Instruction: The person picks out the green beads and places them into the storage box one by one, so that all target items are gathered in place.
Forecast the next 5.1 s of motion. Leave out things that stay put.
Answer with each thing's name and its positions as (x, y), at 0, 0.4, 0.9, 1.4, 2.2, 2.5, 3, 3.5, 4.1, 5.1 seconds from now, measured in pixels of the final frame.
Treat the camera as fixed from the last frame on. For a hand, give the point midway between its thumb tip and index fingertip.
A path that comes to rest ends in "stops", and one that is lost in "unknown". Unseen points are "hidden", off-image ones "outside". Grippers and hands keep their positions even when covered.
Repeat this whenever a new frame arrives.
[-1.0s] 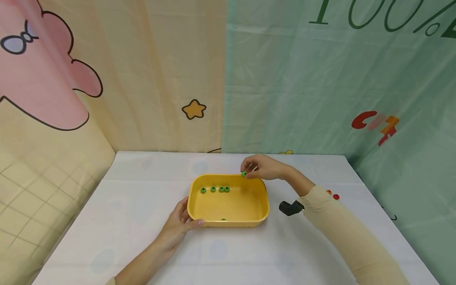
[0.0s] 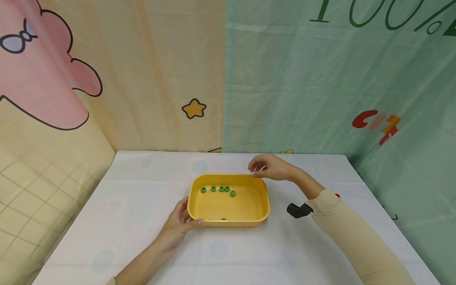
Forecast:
green bead: (315, 195) (315, 195) (315, 195) (315, 195) (315, 195) (315, 195) (315, 194) (317, 192) (312, 184) (295, 180)
right hand: (249, 174) (260, 175) (273, 177) (291, 179) (313, 187) (317, 194) (314, 197) (315, 196) (310, 187) (293, 182)

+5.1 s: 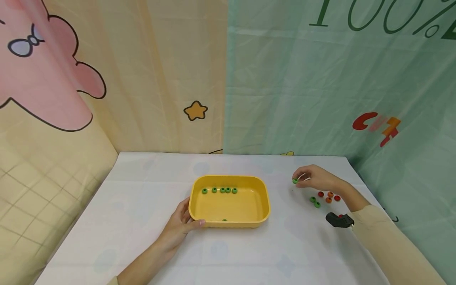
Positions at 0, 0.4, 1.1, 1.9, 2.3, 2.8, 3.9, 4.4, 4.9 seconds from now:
green bead: (295, 181) (283, 179) (261, 178) (241, 190) stops
right hand: (293, 183) (282, 182) (259, 181) (244, 176) (249, 177) (258, 180) (288, 184) (298, 187) (306, 192)

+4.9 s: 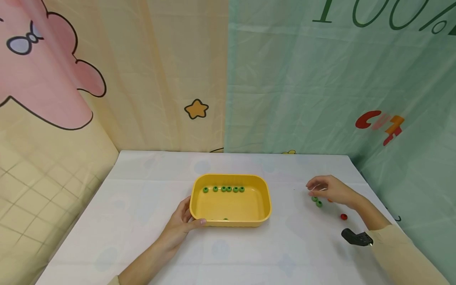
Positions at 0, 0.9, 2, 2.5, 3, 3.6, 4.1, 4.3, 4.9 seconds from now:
green bead: (319, 203) (319, 203) (318, 204) (316, 196) (310, 192) (299, 186) (288, 182) (283, 180) (265, 174)
right hand: (308, 192) (318, 202) (318, 208) (315, 198) (309, 195) (298, 187) (288, 185) (282, 183) (264, 177)

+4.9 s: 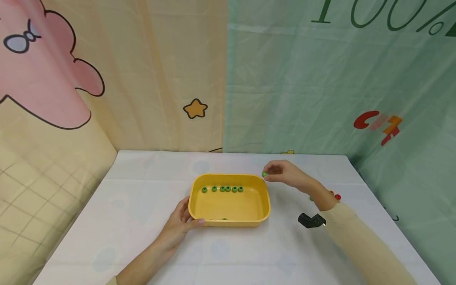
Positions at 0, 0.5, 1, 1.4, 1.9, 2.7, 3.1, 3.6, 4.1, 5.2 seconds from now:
green bead: (264, 174) (244, 171) (223, 169) (212, 171) (206, 188) stops
right hand: (262, 177) (242, 173) (221, 172) (210, 173) (219, 172) (241, 175) (249, 176) (259, 178) (269, 178) (304, 189)

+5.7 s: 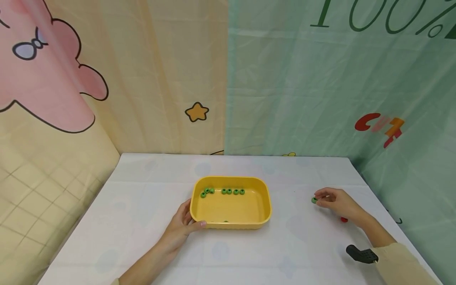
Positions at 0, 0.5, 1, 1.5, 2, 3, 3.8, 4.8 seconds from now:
green bead: (314, 200) (315, 200) (316, 201) (312, 196) (303, 190) (275, 176) (248, 174) (210, 196)
right hand: (315, 201) (313, 203) (314, 204) (308, 200) (299, 192) (271, 180) (245, 178) (220, 176)

